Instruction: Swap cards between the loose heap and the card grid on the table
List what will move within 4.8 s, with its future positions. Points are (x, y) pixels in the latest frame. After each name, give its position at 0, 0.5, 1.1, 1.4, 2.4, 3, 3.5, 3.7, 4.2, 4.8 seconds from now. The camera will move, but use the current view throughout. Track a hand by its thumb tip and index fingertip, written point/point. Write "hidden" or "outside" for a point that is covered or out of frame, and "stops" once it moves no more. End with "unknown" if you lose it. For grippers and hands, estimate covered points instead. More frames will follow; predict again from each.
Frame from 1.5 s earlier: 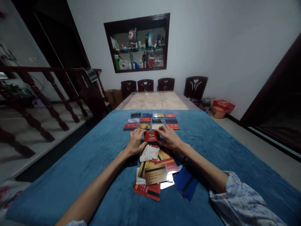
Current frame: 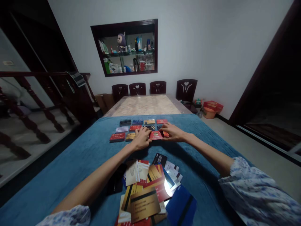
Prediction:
red card: (157, 135) (160, 128) (162, 122) stops
left hand: (150, 140)/(153, 134) (154, 133)/(156, 128) (158, 126)/(159, 123) (158, 124)/(158, 122) (158, 125)/(158, 124) (158, 123)/(159, 120) (156, 123)/(158, 122) (155, 125)/(157, 127) (148, 138)/(151, 139) (137, 156)/(137, 159)
right hand: (162, 140)/(159, 134) (165, 132)/(164, 128) (167, 126)/(167, 124) (167, 124)/(166, 122) (168, 123)/(166, 123) (168, 123)/(165, 122) (168, 121)/(166, 118) (169, 122)/(168, 122) (169, 136)/(168, 138) (156, 150)/(156, 153)

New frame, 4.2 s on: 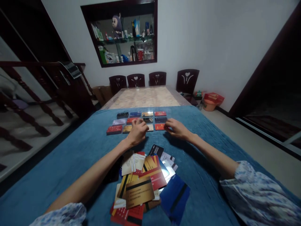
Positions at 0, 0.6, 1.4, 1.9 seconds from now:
left hand: (144, 130)/(148, 131) (133, 148)/(133, 151) (140, 161)/(136, 159) (139, 160)/(145, 155)
right hand: (166, 128)/(165, 130) (152, 142)/(152, 145) (146, 149)/(144, 150) (147, 155)/(140, 153)

